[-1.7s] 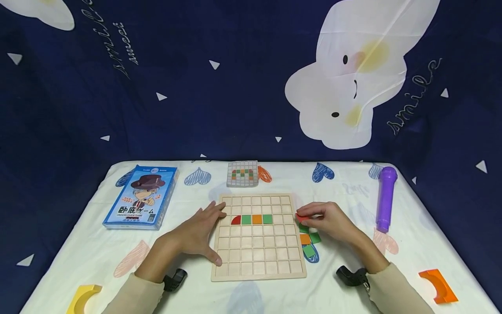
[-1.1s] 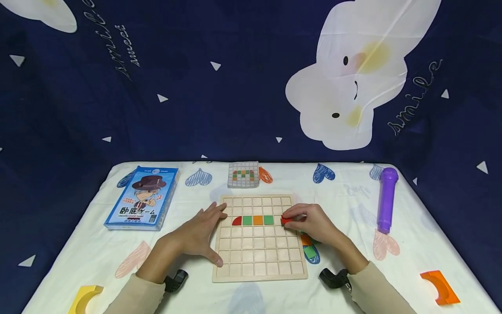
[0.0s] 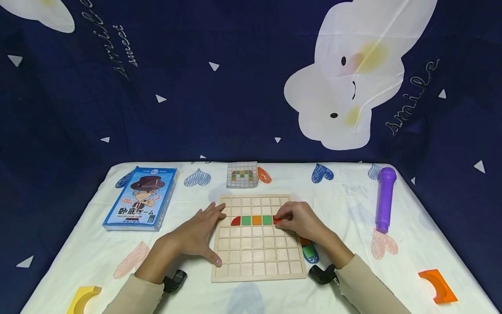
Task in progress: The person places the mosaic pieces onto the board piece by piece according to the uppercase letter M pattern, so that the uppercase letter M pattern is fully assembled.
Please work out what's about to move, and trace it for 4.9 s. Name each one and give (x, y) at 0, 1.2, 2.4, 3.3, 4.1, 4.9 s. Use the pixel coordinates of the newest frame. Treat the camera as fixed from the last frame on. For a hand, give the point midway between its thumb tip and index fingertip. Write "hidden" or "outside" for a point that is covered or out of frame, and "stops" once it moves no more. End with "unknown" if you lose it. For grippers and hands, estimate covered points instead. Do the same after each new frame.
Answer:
green square tile: hidden hidden (303, 229) (306, 231) (301, 229) (283, 232)
right hand: (270, 224) (270, 226) (296, 231) (297, 235) (292, 231) (278, 235)

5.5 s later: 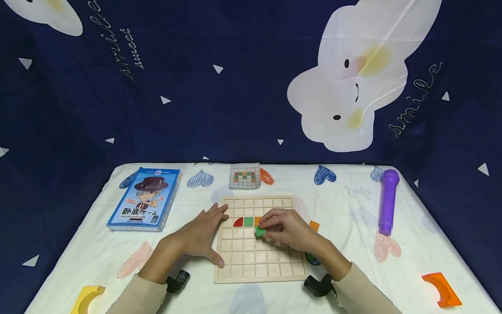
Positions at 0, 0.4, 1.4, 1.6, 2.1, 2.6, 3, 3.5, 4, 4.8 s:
green square tile: (260, 231) (246, 230) (238, 233) stops
right hand: (256, 235) (241, 234) (231, 237) (231, 237) (232, 239) (232, 240) (232, 240) (232, 240) (236, 238) (289, 230)

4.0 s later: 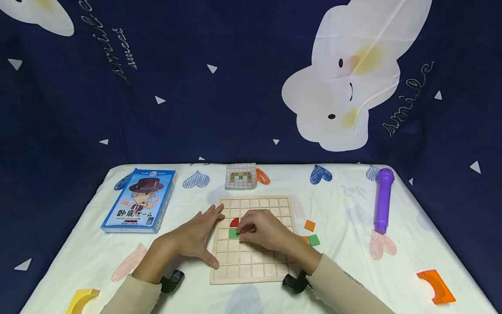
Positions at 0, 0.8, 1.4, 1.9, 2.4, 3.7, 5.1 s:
orange square tile: (310, 225) (310, 225) (310, 225) (310, 227) (310, 227) (310, 230) (256, 240)
right hand: (232, 238) (286, 229) (302, 226) (302, 231) (302, 229) (302, 230) (252, 243)

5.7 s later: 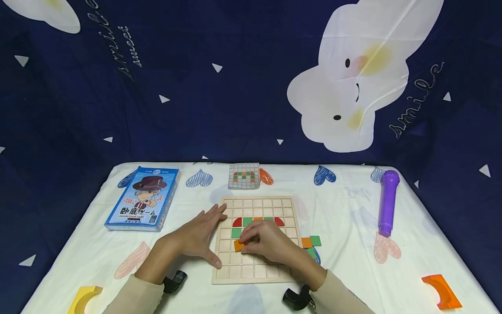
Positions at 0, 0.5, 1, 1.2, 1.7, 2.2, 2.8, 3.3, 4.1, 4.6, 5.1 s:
right hand: (233, 250) (230, 250) (230, 250) (230, 251) (231, 251) (236, 247) (274, 239) (301, 237) (308, 242) stops

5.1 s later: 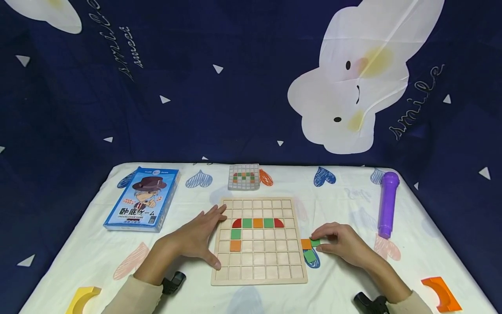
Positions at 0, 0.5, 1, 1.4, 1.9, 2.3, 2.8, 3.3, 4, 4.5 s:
green square tile: (315, 242) (314, 235) (304, 229) (291, 228) (274, 232) (263, 232) (259, 233) stops
right hand: (309, 246) (308, 238) (299, 232) (287, 231) (271, 234) (259, 236) (254, 238) stops

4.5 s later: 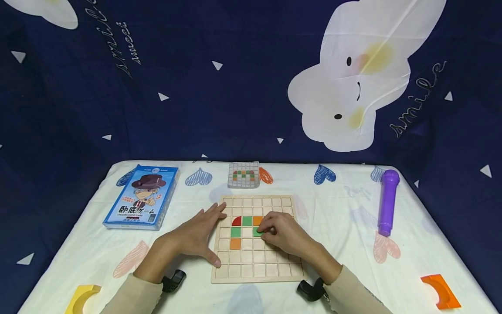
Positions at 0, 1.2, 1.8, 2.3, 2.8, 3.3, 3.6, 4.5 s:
green square tile: (310, 255) (310, 255) (310, 255) (310, 255) (311, 255) (309, 253) (310, 253) (297, 236)
right hand: (255, 237) (266, 231) (300, 242) (304, 256) (305, 260) (305, 261) (305, 261) (292, 240)

